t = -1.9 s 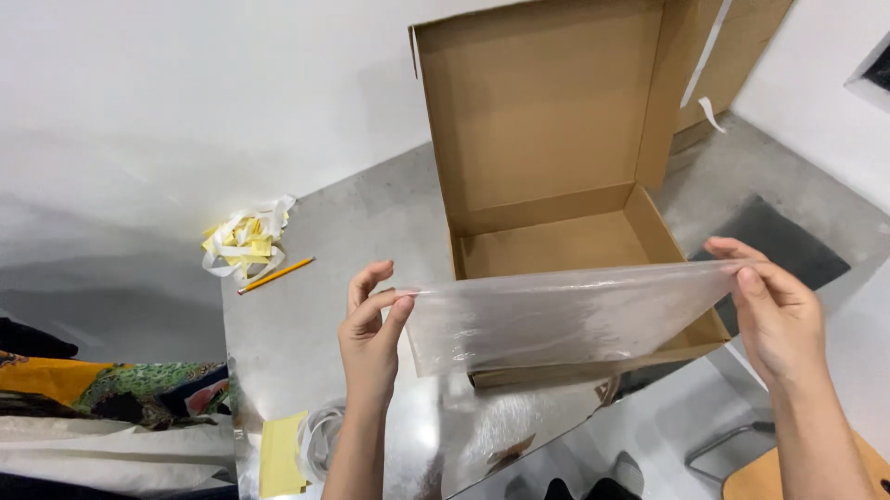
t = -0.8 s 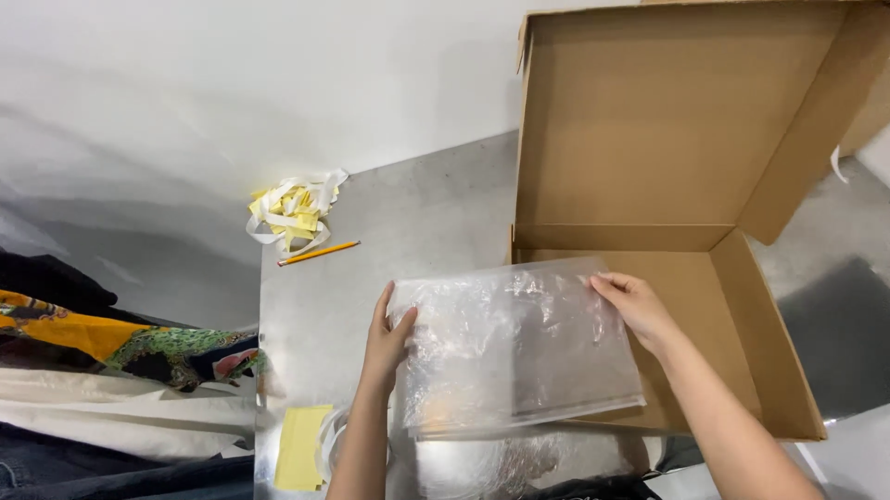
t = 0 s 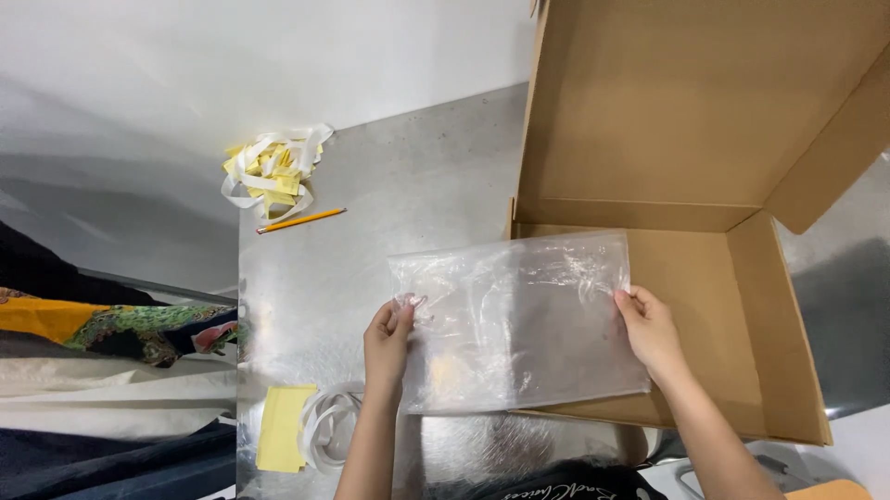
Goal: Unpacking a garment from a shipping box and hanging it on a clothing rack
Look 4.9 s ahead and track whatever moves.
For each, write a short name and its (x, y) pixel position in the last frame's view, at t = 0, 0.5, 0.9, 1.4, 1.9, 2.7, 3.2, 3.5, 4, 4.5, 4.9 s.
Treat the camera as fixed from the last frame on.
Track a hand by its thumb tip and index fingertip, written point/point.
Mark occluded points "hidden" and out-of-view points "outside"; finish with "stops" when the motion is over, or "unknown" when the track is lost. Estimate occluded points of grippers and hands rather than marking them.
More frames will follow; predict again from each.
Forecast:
folded clear plastic bag: (515, 324) (516, 328) (526, 325) (514, 328) (520, 328) (647, 304) outside outside outside outside outside
left hand: (411, 309)/(409, 297) (478, 295)/(463, 255) (446, 284)/(407, 268) (423, 290)/(429, 299) (434, 315)/(427, 308) (512, 315)/(519, 297) outside outside/(888, 245) outside outside (724, 303)/(710, 291)
right hand: (620, 294)/(612, 294) (541, 294)/(543, 260) (489, 278)/(503, 238) (539, 316)/(547, 279) (612, 300)/(616, 297) (805, 351)/(801, 344) outside outside outside outside (888, 245)/(868, 246)

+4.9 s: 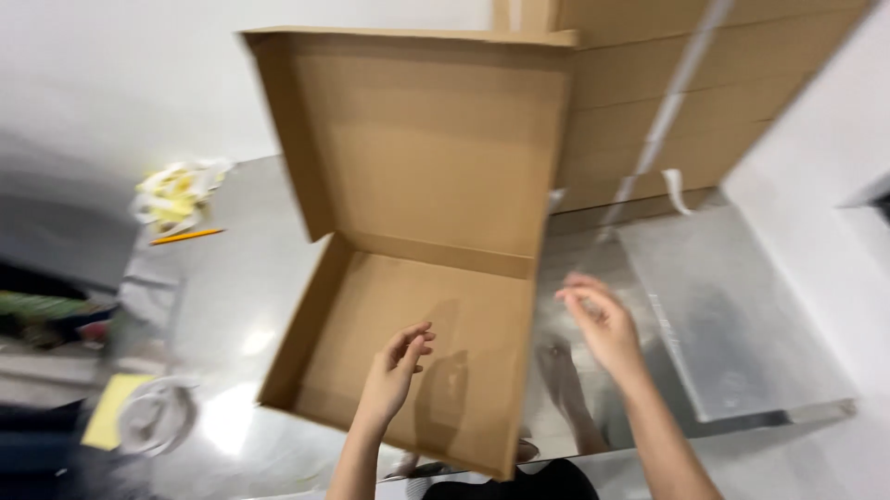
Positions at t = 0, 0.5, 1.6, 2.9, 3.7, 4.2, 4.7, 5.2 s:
brown cardboard mailer box: (424, 285) (424, 291) (431, 332) (393, 352) (336, 287) (337, 275) (330, 278) (316, 291)
left hand: (419, 339)/(430, 329) (267, 379)/(280, 356) (229, 361)/(244, 345) (254, 372)/(275, 359) (137, 283)/(147, 271) (153, 274)/(151, 250) (154, 272)/(154, 206) (126, 291)/(170, 208)
right hand: (570, 299)/(560, 299) (503, 222)/(538, 187) (516, 478)/(510, 447) (477, 417)/(483, 409) (439, 308)/(467, 294) (459, 300)/(469, 290) (432, 300)/(520, 239) (431, 324)/(489, 248)

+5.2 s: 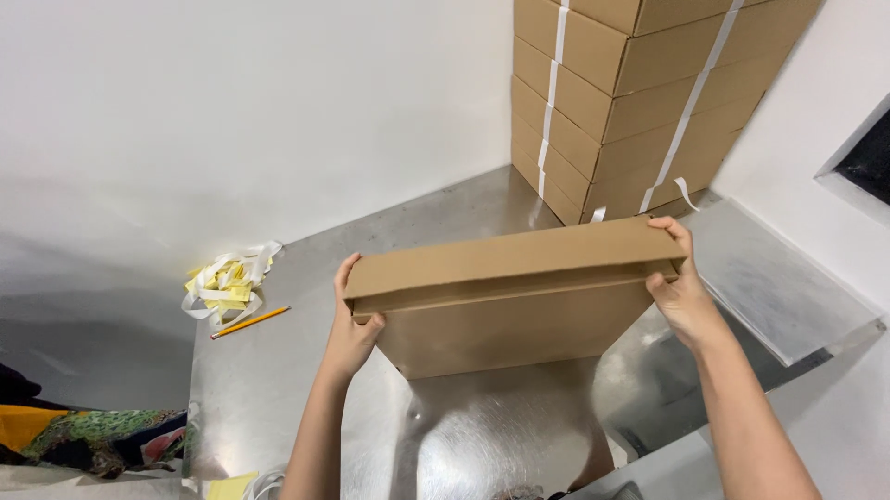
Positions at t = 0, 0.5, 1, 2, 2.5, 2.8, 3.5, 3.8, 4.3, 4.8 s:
brown cardboard mailer box: (512, 296) (509, 292) (515, 328) (392, 312) (341, 254) (338, 247) (331, 255) stops
yellow pencil: (250, 322) (250, 322) (250, 322) (250, 322) (250, 322) (250, 322) (258, 380) (250, 392) (300, 366) (290, 358)
left hand: (380, 317)/(359, 255) (359, 290)/(353, 254) (360, 378)/(347, 331) (367, 409)/(316, 395) (320, 382)/(290, 376) (235, 348)/(225, 338) (237, 404)/(243, 401) (222, 440)/(229, 427) (262, 386)/(266, 376) (375, 391)/(347, 373)
right hand: (661, 276)/(654, 225) (658, 256)/(655, 231) (673, 313)/(669, 278) (468, 351)/(482, 313) (408, 287)/(416, 258) (403, 281)/(414, 258) (413, 287)/(416, 260) (410, 289)/(408, 261) (410, 287)/(407, 260) (431, 305)/(439, 265)

